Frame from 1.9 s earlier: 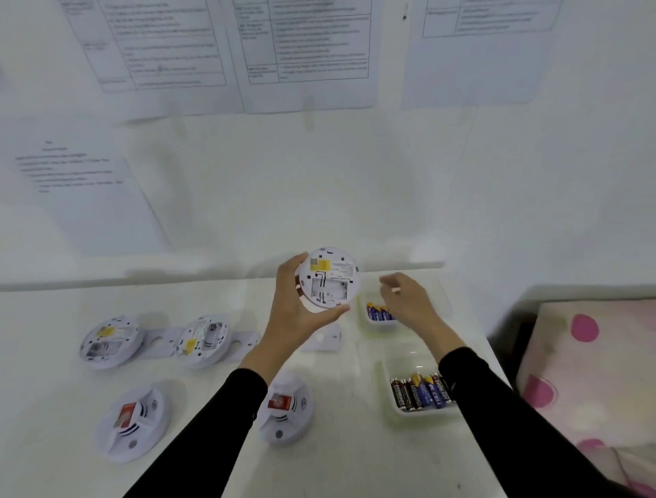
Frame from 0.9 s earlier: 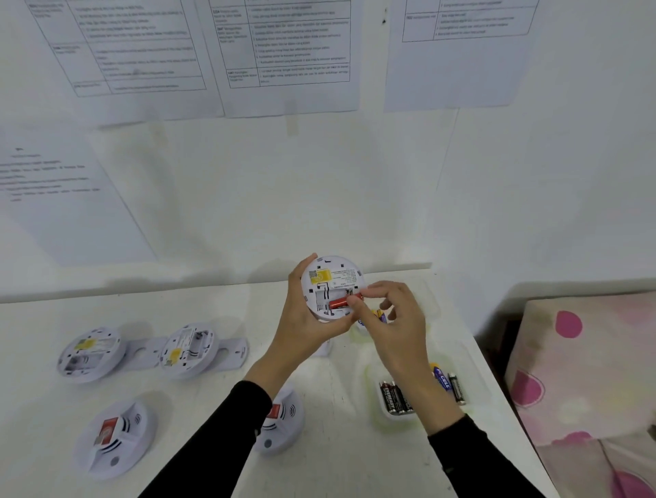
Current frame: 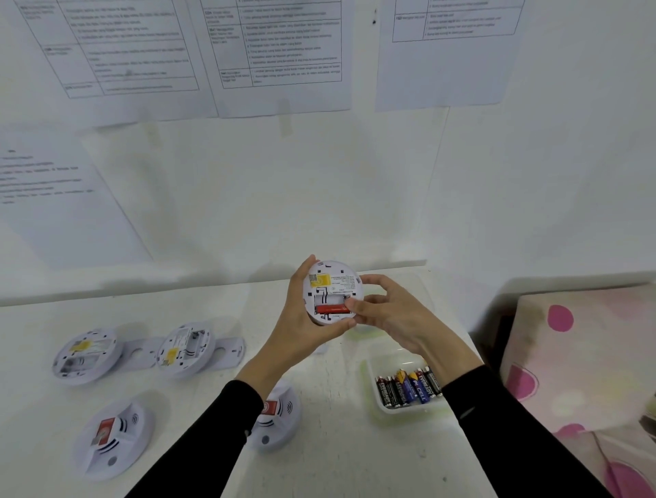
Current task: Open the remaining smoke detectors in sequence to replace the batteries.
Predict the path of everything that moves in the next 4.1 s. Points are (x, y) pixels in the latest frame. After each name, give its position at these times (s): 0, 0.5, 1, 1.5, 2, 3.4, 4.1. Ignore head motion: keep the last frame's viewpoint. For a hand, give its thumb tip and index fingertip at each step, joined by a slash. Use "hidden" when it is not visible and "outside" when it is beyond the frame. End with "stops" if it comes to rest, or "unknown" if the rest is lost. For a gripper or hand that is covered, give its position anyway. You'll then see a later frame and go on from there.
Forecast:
white round smoke detector: (333, 292) (329, 297) (328, 296) (333, 302) (334, 303) (262, 312) (264, 311)
white mounting plate: (320, 348) hidden hidden hidden hidden (290, 343) (317, 281)
red AA battery: (332, 308) (330, 313) (329, 314) (336, 318) (333, 320) (264, 327) (267, 326)
red AA battery: hidden (408, 307) (378, 304) (339, 300) (333, 310) (263, 319) (266, 318)
left hand: (352, 324)/(319, 259) (349, 329)/(318, 266) (348, 329)/(316, 267) (352, 332)/(326, 273) (357, 336)/(330, 272) (232, 299)/(257, 294) (233, 298)/(259, 293)
right hand: (345, 305)/(351, 283) (413, 289)/(417, 298) (408, 295)/(399, 294) (340, 290)/(338, 285) (330, 306)/(318, 299) (300, 336)/(297, 327) (313, 296)/(322, 269)

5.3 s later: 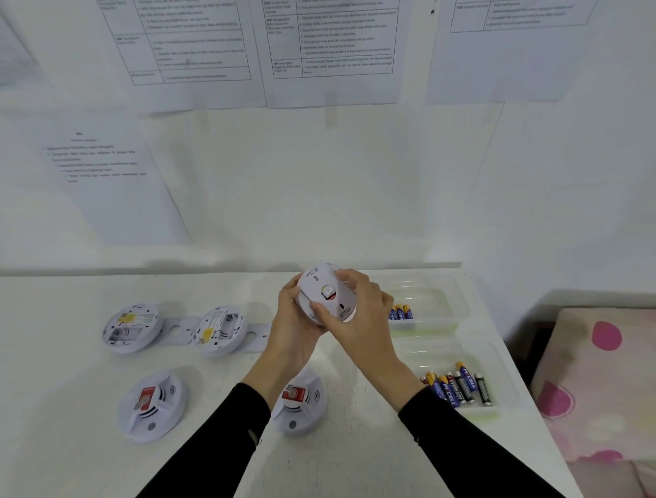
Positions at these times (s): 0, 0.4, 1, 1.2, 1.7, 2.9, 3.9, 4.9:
white round smoke detector: (324, 294) (327, 293) (323, 298) (323, 296) (318, 287) (333, 283) (326, 324) (332, 336)
white round smoke detector: (219, 332) (219, 332) (219, 332) (219, 332) (219, 332) (219, 332) (219, 332) (223, 310)
white mounting plate: (328, 291) (331, 290) (326, 295) (326, 294) (321, 286) (344, 283) hidden hidden
white mounting plate: (255, 338) (255, 338) (255, 338) (255, 338) (255, 338) (255, 338) (255, 338) (274, 337)
left hand: (302, 287)/(315, 275) (306, 287)/(325, 277) (301, 279)/(334, 278) (301, 278)/(328, 272) (293, 272)/(316, 261) (327, 278)/(326, 253) (334, 348)/(320, 295) (244, 330)/(214, 288)
right hand: (312, 304)/(338, 272) (314, 302)/(344, 271) (311, 309)/(324, 267) (309, 308)/(327, 264) (302, 304)/(329, 272) (356, 264)/(329, 288) (353, 317)/(339, 333) (279, 354)/(283, 317)

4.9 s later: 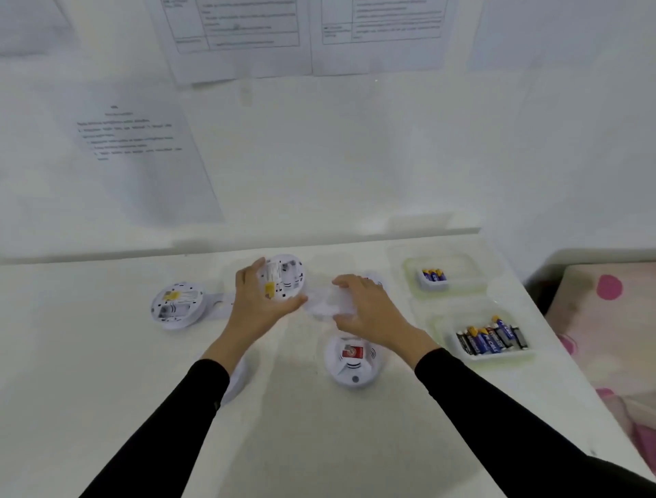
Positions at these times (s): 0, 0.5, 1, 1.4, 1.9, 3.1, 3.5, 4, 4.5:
white round smoke detector: (281, 278) (388, 297) (423, 272) (445, 256) (421, 242) (429, 247) (420, 249) (425, 253) (442, 252)
white mounting plate: (330, 302) (425, 393) (421, 385) stops
blue and yellow AA battery: (441, 275) (441, 275) (441, 275) (443, 277) (459, 231) (405, 270) (399, 271) (404, 275) (419, 274)
blue and yellow AA battery: (436, 275) (436, 275) (436, 275) (436, 275) (436, 275) (436, 275) (441, 273) (426, 262) (427, 264)
left hand: (303, 296)/(265, 260) (392, 313)/(367, 281) (392, 271)/(395, 260) (409, 247)/(416, 243) (373, 229)/(400, 223) (380, 232)/(414, 230) (379, 232)/(404, 232) (386, 238)/(417, 245) (392, 240)/(422, 243)
right hand: (336, 317)/(335, 283) (432, 415)/(427, 379) (448, 311)/(431, 301) (446, 269)/(443, 269) (471, 222)/(473, 222) (453, 261)/(436, 261) (437, 260)/(441, 256) (425, 263)/(422, 256) (408, 270)/(428, 234)

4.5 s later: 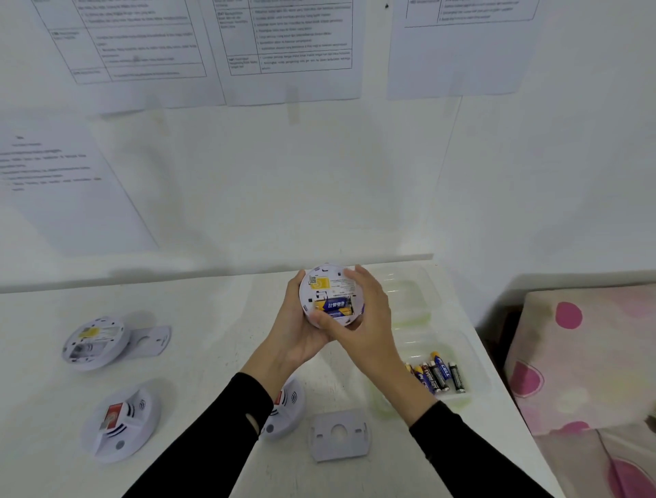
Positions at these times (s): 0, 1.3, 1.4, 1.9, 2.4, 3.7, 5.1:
white round smoke detector: (331, 296) (293, 309) (293, 311) (311, 316) (313, 300) (316, 291) (221, 333)
white mounting plate: (339, 434) (335, 439) (332, 439) (322, 320) (318, 301) (318, 290) hidden
blue and yellow AA battery: (339, 311) (296, 327) (295, 329) hidden hidden hidden hidden
blue and yellow AA battery: (335, 303) (295, 318) (295, 320) hidden hidden hidden hidden
left hand: (311, 274)/(345, 276) (271, 285)/(309, 291) (268, 286)/(309, 293) (288, 286)/(326, 289) (300, 282)/(320, 271) (297, 277)/(306, 257) (235, 366)/(219, 304)
right hand: (312, 311)/(339, 269) (329, 460)/(317, 413) (324, 459)/(315, 412) (313, 342)/(312, 292) (297, 314)/(318, 272) (301, 305)/(336, 278) (255, 309)/(243, 328)

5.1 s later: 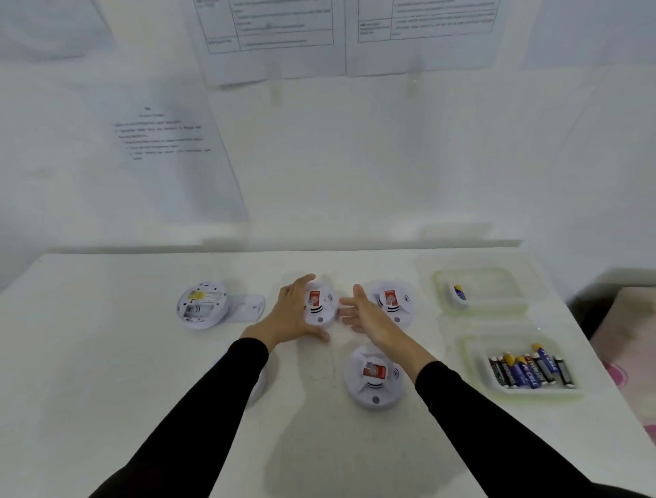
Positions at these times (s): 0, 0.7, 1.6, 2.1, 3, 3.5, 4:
white round smoke detector: (203, 305) (201, 298) (300, 283) (407, 300) (415, 281) (435, 270) (435, 264)
white mounting plate: (244, 308) (242, 309) (378, 316) (438, 384) (453, 383) stops
blue and yellow AA battery: (461, 294) (461, 294) (461, 294) (461, 294) (462, 293) (464, 286) (443, 283)
left hand: (330, 336)/(311, 276) (231, 306)/(197, 275) (316, 312)/(288, 268) (423, 344)/(398, 274) (391, 270)/(419, 265) (407, 257)/(435, 256) (406, 253)/(436, 250)
right hand: (356, 285)/(337, 301) (262, 308)/(257, 300) (382, 338)/(382, 315) (448, 408)/(447, 383) (460, 295)/(464, 292) (471, 280)/(471, 281) (463, 281)/(455, 279)

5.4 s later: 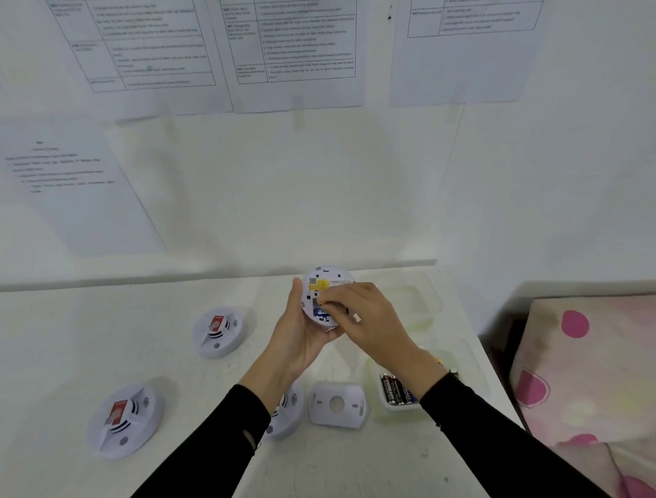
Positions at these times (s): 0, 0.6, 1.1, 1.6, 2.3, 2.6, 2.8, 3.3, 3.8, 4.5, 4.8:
white round smoke detector: (328, 296) (333, 296) (334, 298) (322, 291) (283, 305) (293, 303) (306, 296) (313, 292) (310, 293) stops
white mounting plate: (337, 405) (337, 405) (337, 405) (337, 405) (333, 381) (326, 311) (318, 294) (315, 291) (312, 294) (308, 295) (308, 290)
blue and yellow AA battery: (321, 312) (340, 312) (344, 313) (323, 309) (285, 322) (295, 322) (303, 320) hidden hidden hidden hidden
blue and yellow AA battery: (329, 302) (336, 304) (337, 305) (322, 299) (285, 314) (290, 314) (298, 310) hidden hidden hidden hidden
left hand: (299, 281)/(335, 283) (301, 282)/(337, 284) (307, 283)/(341, 283) (292, 278)/(326, 276) (253, 293)/(287, 288) (264, 289)/(300, 286) (281, 287)/(316, 280) (291, 287)/(324, 275) (284, 280)/(317, 275) (284, 277)/(316, 272) (286, 276)/(309, 268)
right hand: (328, 302)/(321, 296) (308, 311)/(351, 264) (317, 309)/(344, 269) (353, 300)/(357, 276) (332, 406)/(324, 363) (319, 332)/(327, 289) (304, 311)/(323, 273) (298, 307)/(323, 271) (295, 312)/(325, 273) (295, 307)/(296, 282) (295, 308)/(316, 269)

